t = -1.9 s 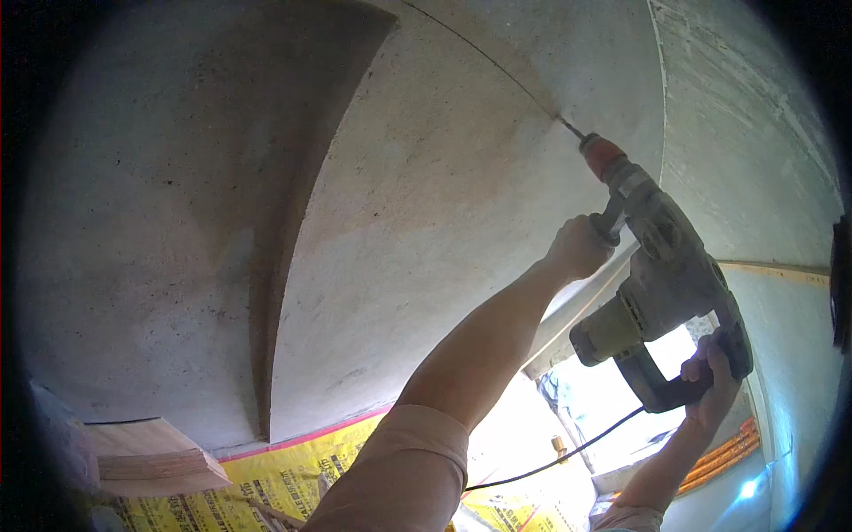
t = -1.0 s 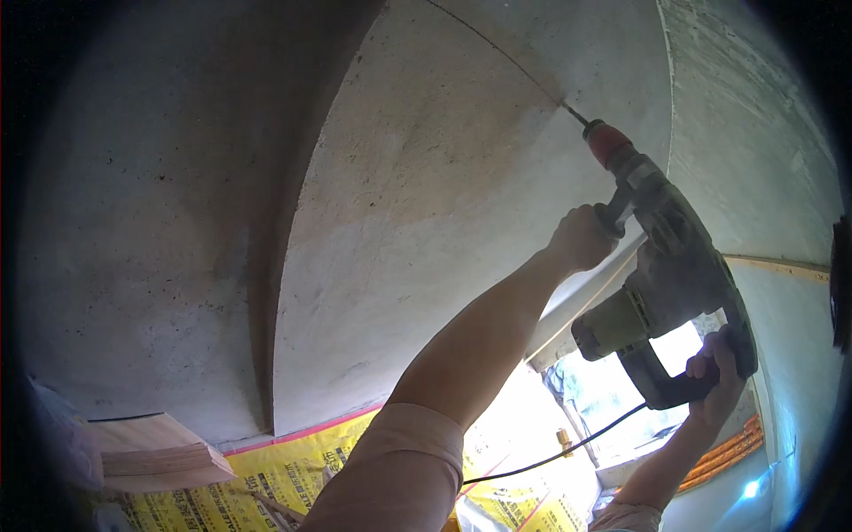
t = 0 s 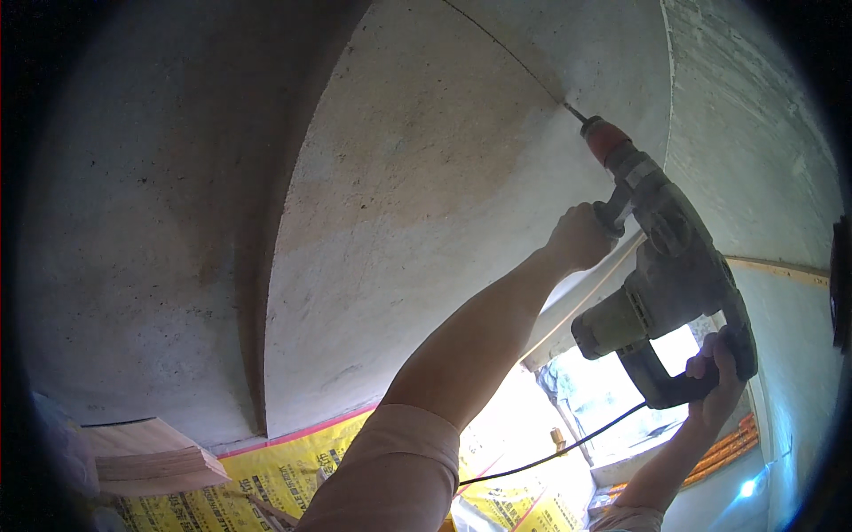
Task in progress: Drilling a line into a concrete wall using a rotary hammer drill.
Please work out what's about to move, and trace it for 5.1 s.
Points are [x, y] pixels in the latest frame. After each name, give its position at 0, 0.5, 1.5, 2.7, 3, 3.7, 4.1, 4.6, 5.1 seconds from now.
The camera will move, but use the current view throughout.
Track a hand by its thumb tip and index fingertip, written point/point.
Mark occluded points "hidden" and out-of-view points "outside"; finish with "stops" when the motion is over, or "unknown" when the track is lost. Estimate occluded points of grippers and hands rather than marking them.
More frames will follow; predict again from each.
corded rotary hammer drill: [672, 263] [673, 263] [673, 262] [674, 256] [665, 256] [657, 255] [629, 264] [576, 254] [587, 252]
left hand: [613, 232]/[604, 225] [610, 227]/[597, 225] [609, 226]/[597, 221] [609, 223]/[596, 216] [597, 218]/[582, 209] [574, 223]/[554, 217] [563, 218]/[544, 216] [443, 154]/[446, 165] [474, 166]/[466, 166]
right hand: [716, 343]/[720, 334] [721, 336]/[723, 327] [723, 335]/[722, 328] [722, 327]/[721, 320] [717, 323]/[716, 320] [717, 326]/[711, 316] [697, 355]/[694, 333] [700, 384]/[687, 373] [703, 376]/[692, 364]

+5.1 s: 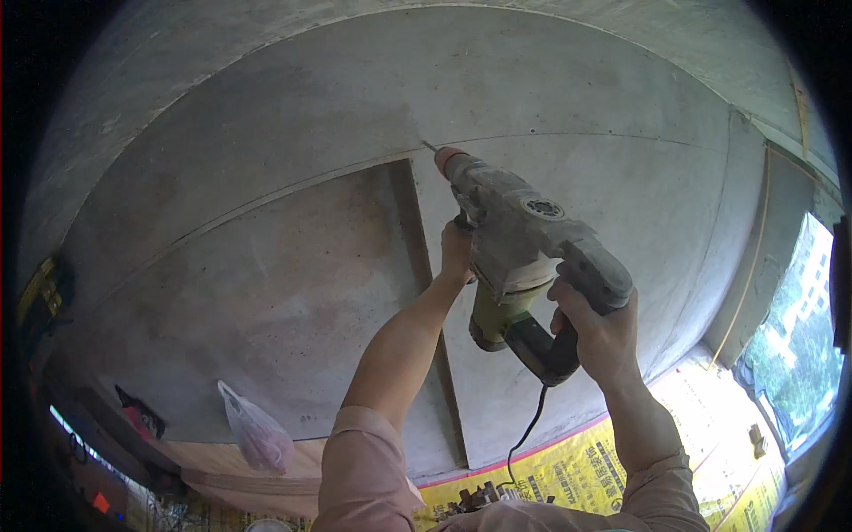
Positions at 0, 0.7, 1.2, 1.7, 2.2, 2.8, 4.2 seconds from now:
corded rotary hammer drill: [518, 243] [531, 225] [524, 224] [529, 224] [535, 210] [535, 200] [543, 184]
left hand: [479, 222]/[484, 221] [501, 215]/[497, 216] [495, 216]/[491, 211] [506, 222]/[498, 214] [515, 204]/[511, 206] [520, 201]/[522, 206] [529, 183]/[537, 186]
right hand: [563, 286]/[560, 281] [569, 270]/[567, 259] [567, 273]/[566, 267] [566, 265]/[565, 253] [563, 253]/[569, 241] [562, 256]/[570, 235] [578, 251]/[589, 234]

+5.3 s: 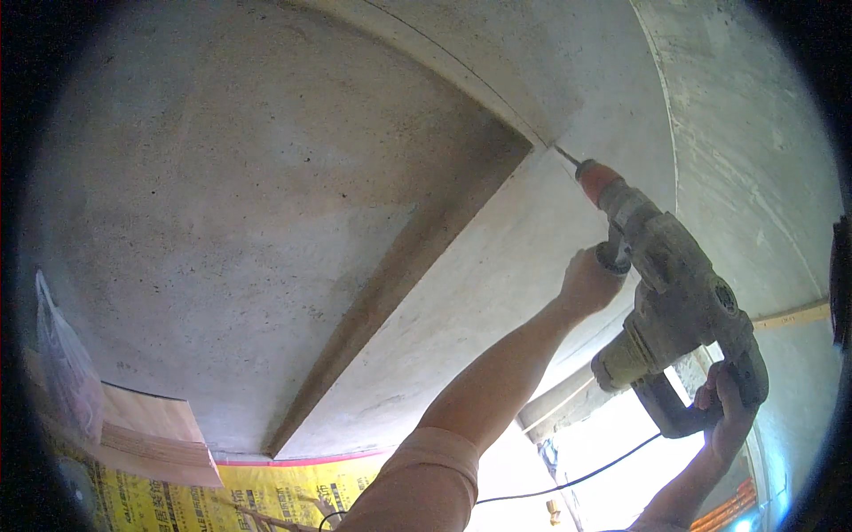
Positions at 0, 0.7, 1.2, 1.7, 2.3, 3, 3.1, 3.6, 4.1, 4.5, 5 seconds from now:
corded rotary hammer drill: [674, 293] [678, 289] [676, 288] [675, 283] [672, 283] [670, 283] [670, 280] stops
left hand: [619, 265]/[616, 265] [628, 259]/[623, 258] [627, 259]/[621, 261] [622, 256]/[619, 255] [623, 255]/[616, 255] [622, 254]/[618, 254] [621, 253]/[617, 253] [623, 253]/[620, 251] [626, 251]/[622, 249] [622, 253]/[619, 250] [615, 248]/[609, 247]
right hand: [719, 372]/[722, 364] [723, 373]/[726, 370] [721, 372]/[723, 365] [721, 369]/[725, 358] [722, 364]/[726, 356] [714, 361]/[716, 357] [719, 360]/[721, 355] [711, 369]/[712, 361] [715, 361]/[716, 356] [717, 362]/[717, 357] [712, 355]/[713, 349]

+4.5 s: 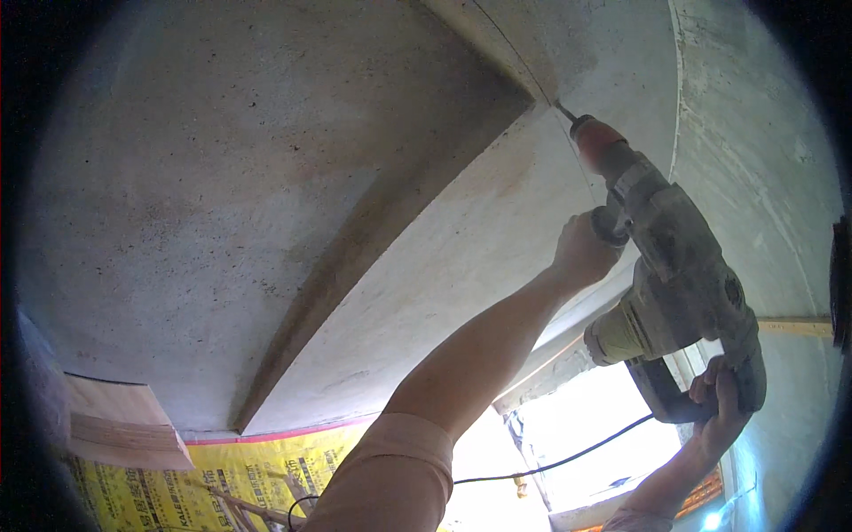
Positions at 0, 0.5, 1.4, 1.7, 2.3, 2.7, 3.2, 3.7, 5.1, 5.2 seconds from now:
corded rotary hammer drill: [676, 271] [673, 268] [675, 272] [674, 272] [670, 269] [668, 265] [668, 268] [661, 263] [655, 286] [660, 288]
left hand: [622, 235]/[617, 230] [613, 228]/[606, 226] [617, 230]/[611, 227] [623, 228]/[617, 223] [631, 231]/[626, 218] [630, 212]/[631, 207] [632, 228]/[629, 202] [611, 219]/[606, 214] [587, 234]/[571, 233] [591, 242]/[575, 241]
right hand: [721, 370]/[721, 365] [717, 362]/[719, 356] [717, 370]/[720, 359] [713, 373]/[714, 364] [712, 373]/[704, 373] [703, 375]/[705, 361] [694, 383]/[709, 361] [703, 359]/[701, 356] [713, 375]/[716, 361] [720, 383]/[721, 364]

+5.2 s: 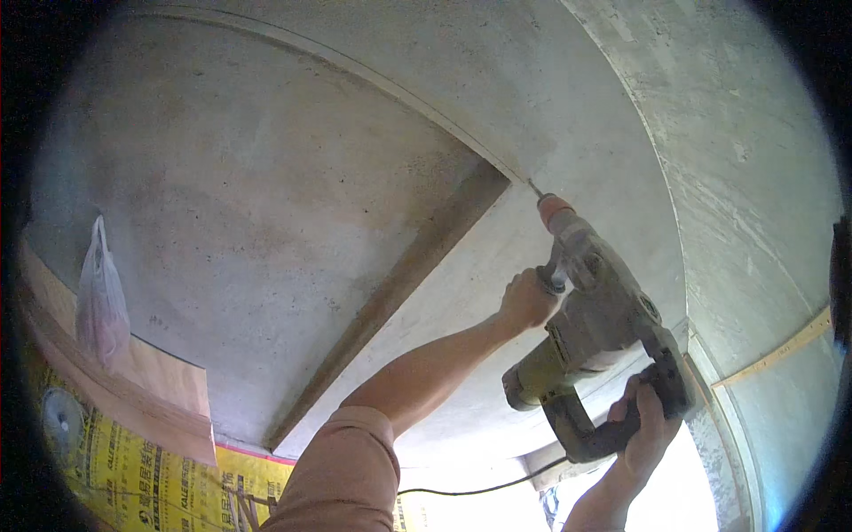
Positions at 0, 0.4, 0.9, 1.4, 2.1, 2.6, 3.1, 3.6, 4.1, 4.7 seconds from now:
corded rotary hammer drill: [599, 314] [577, 400] [377, 501] [345, 509] [298, 515] [302, 513] [219, 507] [170, 498] [163, 489] [124, 479]
left hand: [556, 287]/[546, 289] [534, 360]/[527, 360] [354, 493]/[348, 479] [312, 495]/[307, 485] [273, 506]/[273, 498] [250, 494]/[260, 483] [200, 487]/[203, 479] [176, 493]/[170, 476] [184, 503]/[193, 495] [154, 519]/[161, 510]
right hand: [644, 385]/[650, 371] [605, 492]/[610, 466] outside/[439, 528] outside outside outside outside outside outside/[201, 519] outside/[151, 518]

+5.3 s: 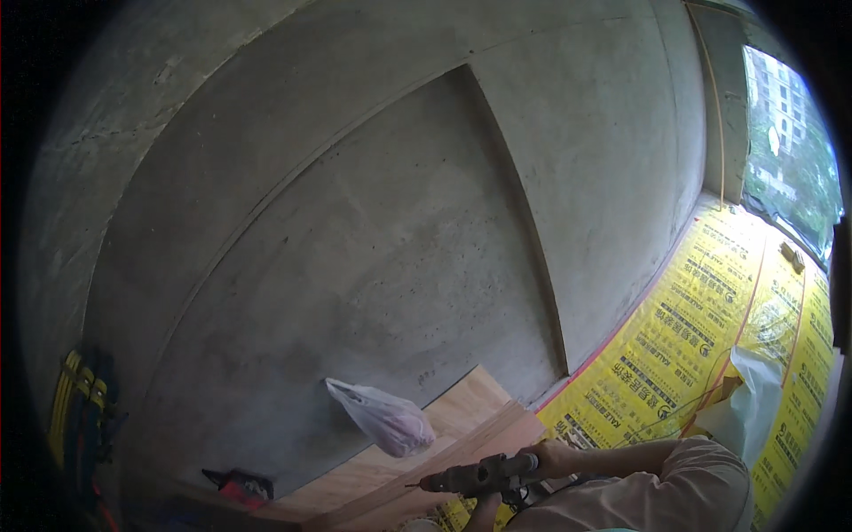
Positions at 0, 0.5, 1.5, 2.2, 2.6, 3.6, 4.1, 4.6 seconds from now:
left hand: [505, 465]/[504, 456] [532, 462]/[529, 446] [518, 449]/[511, 441] [517, 459]/[514, 453] [518, 459]/[513, 447] [518, 463]/[513, 445] [505, 462]/[500, 452] [499, 475]/[494, 464]

